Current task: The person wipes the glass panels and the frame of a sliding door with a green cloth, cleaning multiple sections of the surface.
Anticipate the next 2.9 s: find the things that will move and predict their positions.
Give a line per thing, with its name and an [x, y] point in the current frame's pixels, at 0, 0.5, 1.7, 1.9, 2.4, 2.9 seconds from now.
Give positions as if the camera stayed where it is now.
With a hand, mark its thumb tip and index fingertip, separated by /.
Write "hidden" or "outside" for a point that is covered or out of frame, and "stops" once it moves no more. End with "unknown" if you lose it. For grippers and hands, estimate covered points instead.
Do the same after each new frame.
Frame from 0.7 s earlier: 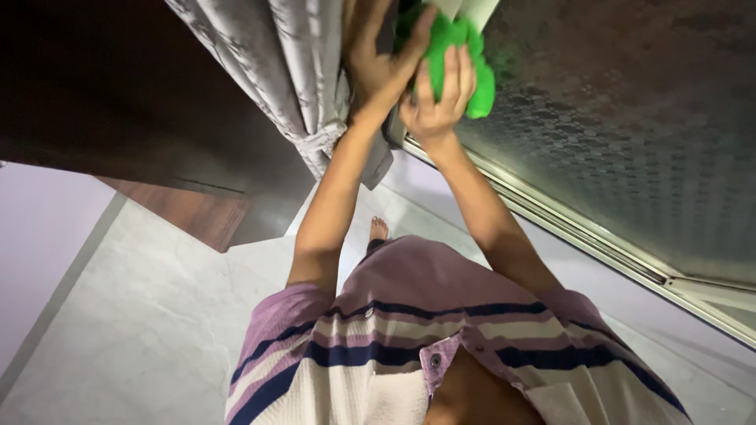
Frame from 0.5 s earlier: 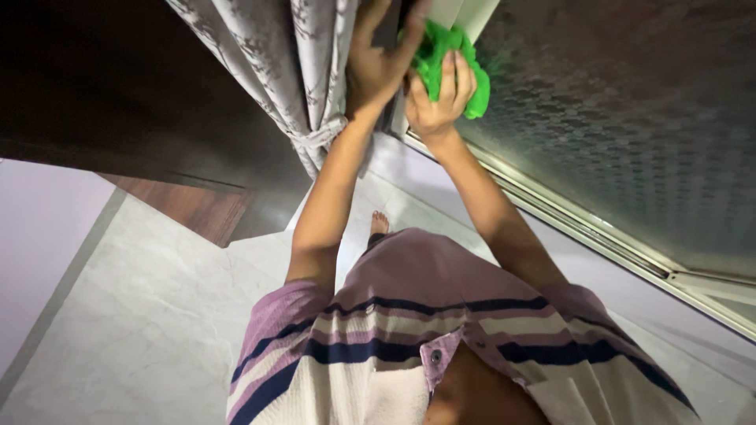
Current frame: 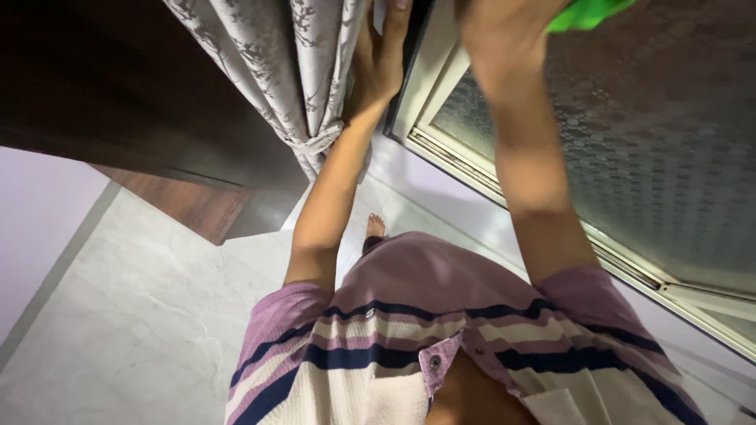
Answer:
green cloth: hidden hidden [467, 190] [499, 213] [488, 216] [417, 192]
left hand: [399, 3]/outside [388, 27]/outside [406, 173]/[400, 162] [414, 180]/[413, 173] [373, 188]/[381, 186] [369, 192]/[377, 193]

